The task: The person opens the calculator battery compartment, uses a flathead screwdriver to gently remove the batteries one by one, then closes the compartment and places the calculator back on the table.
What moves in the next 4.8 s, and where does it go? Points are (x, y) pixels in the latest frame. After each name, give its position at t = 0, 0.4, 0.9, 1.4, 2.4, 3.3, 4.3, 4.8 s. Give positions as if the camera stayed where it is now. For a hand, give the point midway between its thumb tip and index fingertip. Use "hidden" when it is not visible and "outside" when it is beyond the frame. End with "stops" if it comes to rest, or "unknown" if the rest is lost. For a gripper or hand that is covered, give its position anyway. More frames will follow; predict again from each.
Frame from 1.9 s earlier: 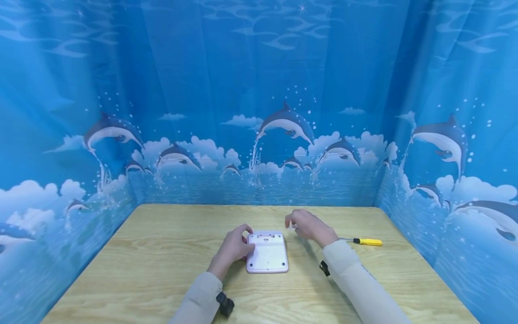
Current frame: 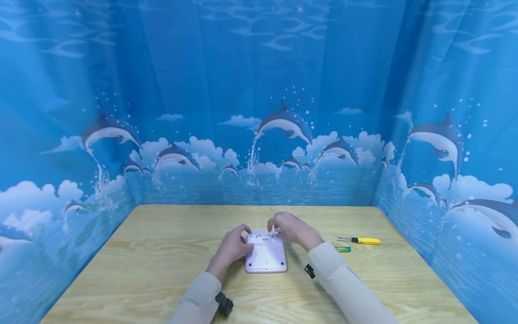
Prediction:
small white battery cover: (274, 232) (271, 232) (268, 233) (265, 233) stops
right hand: (273, 234) (271, 234) (267, 235) (264, 236) (258, 238) (258, 239) (262, 236) (261, 232)

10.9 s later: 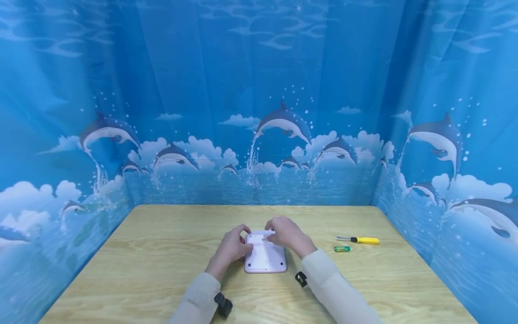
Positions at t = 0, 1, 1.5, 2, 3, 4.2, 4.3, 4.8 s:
right hand: (266, 236) (273, 235) stops

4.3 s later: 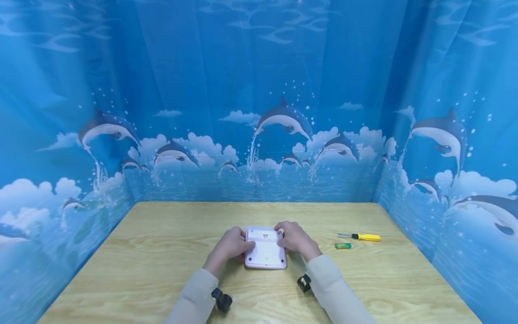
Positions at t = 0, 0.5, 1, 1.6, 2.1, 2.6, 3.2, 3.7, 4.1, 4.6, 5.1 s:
white and pink calculator: (265, 248) (264, 245) (263, 242) (261, 236) (261, 235) (259, 231) (260, 229) (266, 228) (270, 228) (272, 232) (272, 233)
left hand: (249, 244) (250, 239) (251, 236) (254, 228) (254, 228) (253, 228) (251, 227) (258, 229) (264, 236) (267, 244) (270, 245)
right hand: (275, 237) (275, 236) (274, 235) (272, 240) (271, 241) (271, 241) (275, 228) (278, 210) (277, 212) (280, 220) (281, 222)

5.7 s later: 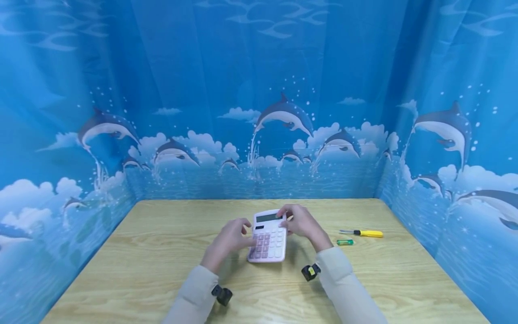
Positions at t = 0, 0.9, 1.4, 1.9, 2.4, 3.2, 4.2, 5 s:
right hand: (279, 222) (275, 223) (273, 225) (274, 225) (275, 228) (277, 230) stops

